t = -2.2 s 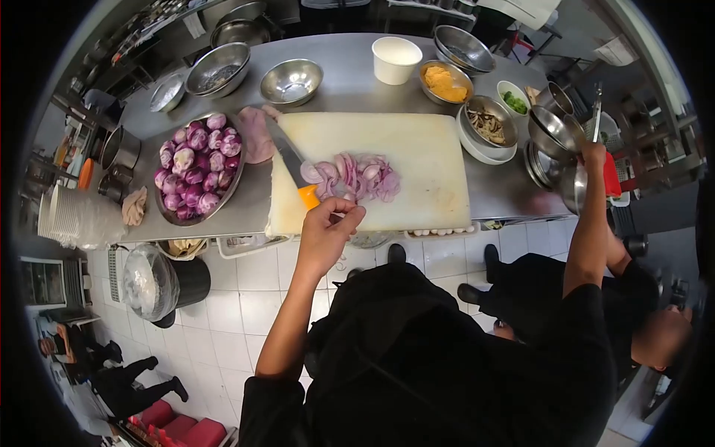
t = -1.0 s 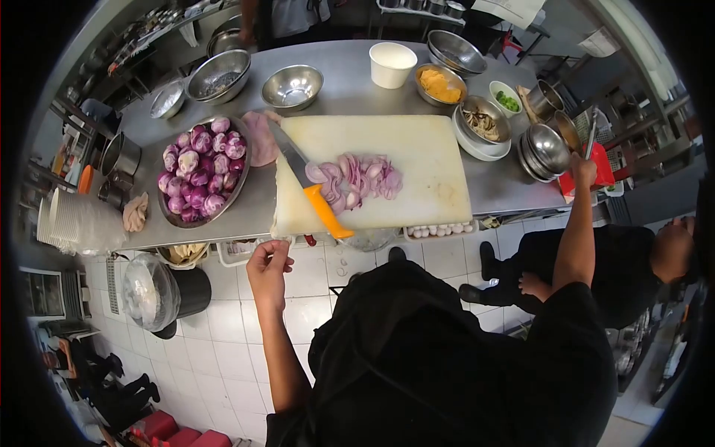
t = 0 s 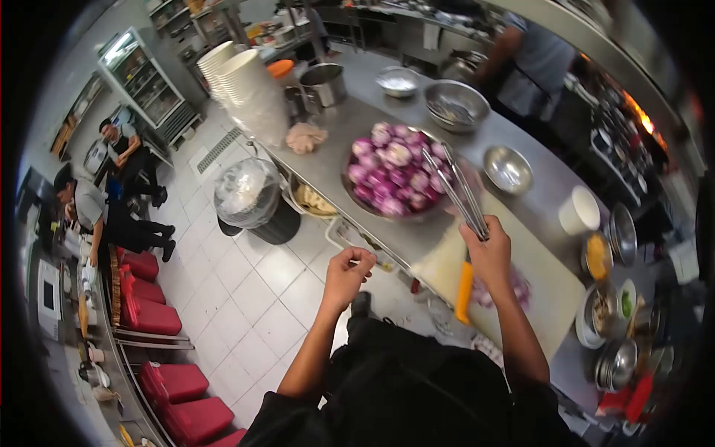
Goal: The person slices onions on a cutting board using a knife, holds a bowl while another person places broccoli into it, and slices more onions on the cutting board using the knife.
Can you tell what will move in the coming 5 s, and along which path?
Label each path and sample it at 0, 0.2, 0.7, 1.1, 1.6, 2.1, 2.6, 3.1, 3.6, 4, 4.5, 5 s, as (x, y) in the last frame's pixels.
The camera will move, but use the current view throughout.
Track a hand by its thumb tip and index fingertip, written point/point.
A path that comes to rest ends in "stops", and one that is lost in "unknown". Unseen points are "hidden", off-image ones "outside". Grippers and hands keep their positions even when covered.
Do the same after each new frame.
chef's knife with orange handle: (467, 268) (467, 268) (467, 268) (467, 268) (475, 244) (477, 249) (466, 274) (491, 302) (468, 281) (463, 283) (481, 281) (473, 274)
metal tongs: (460, 192) (380, 129) (297, 89) hidden hidden hidden hidden hidden hidden hidden hidden hidden
left hand: (372, 252)/(370, 255) (325, 214)/(324, 219) (306, 131)/(301, 140) (316, 136)/(310, 139) (315, 132)/(307, 126) (466, 247)/(469, 240) (491, 262)/(491, 256) (433, 180)/(434, 161) (446, 183)/(451, 180) (447, 184)/(462, 171) (471, 258)/(477, 243) (468, 252)/(473, 243)
right hand: (462, 222)/(474, 218) (387, 154)/(402, 151) (295, 91)/(308, 89) (337, 90)/(347, 82) (466, 288)/(481, 277) (462, 284)/(482, 276) (456, 293)/(470, 284) (473, 326)/(483, 314) (458, 312)/(467, 302) (448, 312)/(464, 302) (471, 304)/(483, 303) (463, 296)/(476, 295)

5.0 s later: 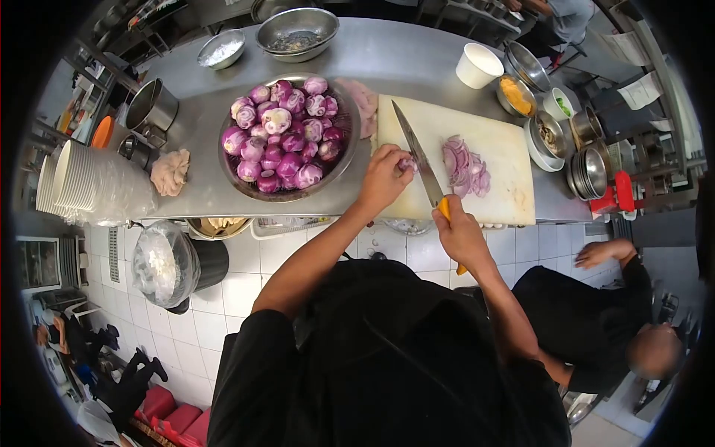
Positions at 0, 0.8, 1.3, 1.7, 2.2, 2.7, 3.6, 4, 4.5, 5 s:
chef's knife with orange handle: (432, 184) (426, 172) (482, 202) (446, 209) (455, 193) (437, 163) (433, 170) (430, 167) (427, 164) (442, 178)
peeled red onion: (406, 164) (403, 157) (431, 157) (424, 166) (415, 176) (423, 172) stops
left hand: (408, 164)/(407, 153) (408, 161)/(404, 142) (430, 145)/(429, 127) (414, 172)/(421, 165) (415, 178)/(419, 167) (421, 171)/(420, 165) stops
right hand: (437, 210)/(446, 200) (424, 192)/(432, 193) (472, 221)/(474, 226) (442, 233)/(445, 233) (452, 213)/(459, 209) (433, 183)/(442, 181) (428, 188)/(438, 182) (429, 189)/(438, 186) (428, 184)/(436, 178) (441, 197)/(450, 192)

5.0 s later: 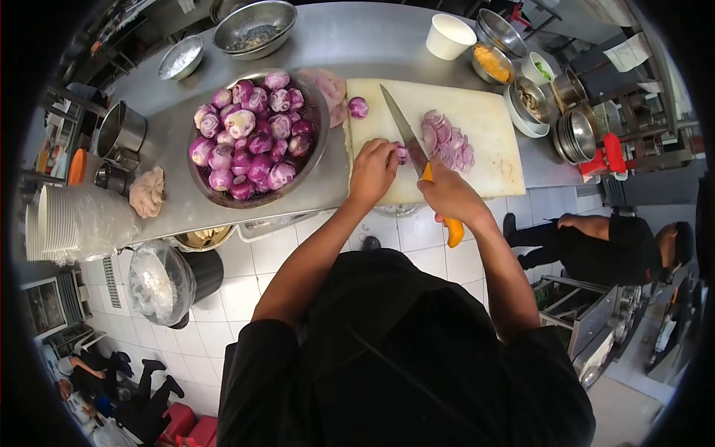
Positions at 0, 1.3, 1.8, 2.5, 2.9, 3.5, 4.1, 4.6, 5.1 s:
chef's knife with orange handle: (420, 160) (421, 168) (417, 156) (403, 146) (404, 154) (408, 163) (414, 171) (414, 162) (406, 160)
right hand: (422, 179)/(431, 172) (428, 189)/(436, 183) (420, 175)/(427, 169) (409, 167)/(417, 160) (408, 178)/(417, 170) (411, 184)/(419, 179) (418, 191)/(425, 188) (419, 182)/(424, 177) (408, 181)/(414, 177)

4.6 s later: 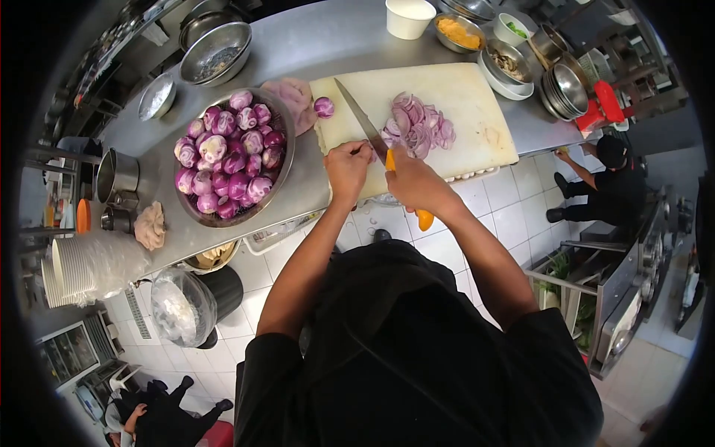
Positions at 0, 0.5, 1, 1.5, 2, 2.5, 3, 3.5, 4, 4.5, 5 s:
chef's knife with orange handle: (383, 150) (378, 150) (384, 140) (405, 138) (391, 141) (386, 135) (383, 133) (380, 130) (378, 129) (378, 130) (390, 120)
red onion half: (324, 107) (324, 107) (324, 107) (360, 129) (366, 131) stops
left hand: (366, 142)/(368, 142) (366, 142)/(368, 143) (349, 114)/(346, 108) (358, 131)/(358, 116) (368, 135)/(365, 122) (365, 128)/(363, 122) (363, 128)/(361, 122) (363, 128)/(360, 121) (362, 127)/(360, 121) (363, 127)/(360, 121) (363, 122)/(369, 115)
right hand: (392, 169)/(398, 163) (383, 171)/(390, 165) (387, 161)/(394, 154) (412, 153)/(419, 145) (395, 155)/(403, 148) (390, 149)/(399, 143) (387, 149)/(394, 142) (388, 150)/(394, 142) (385, 146)/(392, 138) (384, 146)/(390, 142) (398, 135)/(404, 127)

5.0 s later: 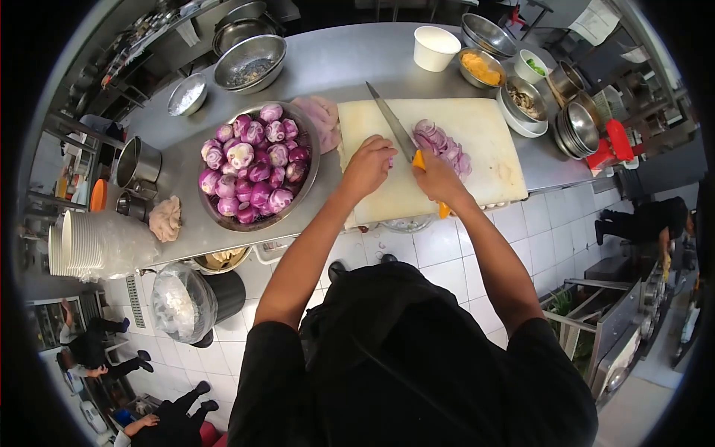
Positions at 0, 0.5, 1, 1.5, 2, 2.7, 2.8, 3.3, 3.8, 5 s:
chef's knife with orange handle: (410, 149) (404, 166) (401, 156) (402, 163) (399, 165) (387, 151) (388, 148) (392, 162) (399, 166) (385, 151)
left hand: (384, 149)/(391, 143) (378, 150)/(378, 155) (380, 150)/(379, 151) stops
right hand: (416, 164)/(422, 157) (406, 180)/(414, 176) (405, 170)/(412, 165) (404, 178)/(410, 172) (403, 182)/(408, 174) (393, 171)/(400, 166) (397, 165)/(401, 159) (400, 182)/(403, 175) (413, 185)/(412, 178) (393, 173)/(397, 166)

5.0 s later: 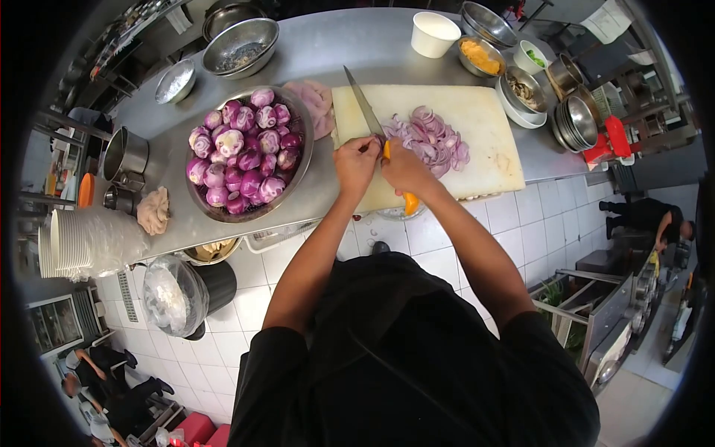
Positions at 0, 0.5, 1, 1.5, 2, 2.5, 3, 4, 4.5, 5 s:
chef's knife with orange handle: (381, 137) (394, 155) (380, 141) (392, 142) (414, 153) (414, 155) (405, 140) (380, 139) (406, 138) (433, 150)
peeled red onion: hidden hidden hidden hidden hidden (238, 103) (374, 135) (373, 135) (392, 131) (389, 124)
left hand: (374, 137)/(372, 136) (374, 136)/(373, 137) (374, 135)/(372, 132) (333, 151)/(332, 130) (246, 129)/(231, 103) (251, 112)/(236, 91) (373, 149)/(378, 117) (372, 136)/(368, 126) (360, 116)/(359, 101) (391, 126)/(387, 115)
right hand: (390, 160)/(394, 154) (405, 172)/(407, 167) (386, 161)/(392, 154) (398, 166)/(404, 160) (421, 176)/(425, 166) (423, 182)/(428, 169) (413, 159)/(422, 153) (388, 159)/(399, 154) (408, 158)/(414, 156) (435, 169)/(438, 174)

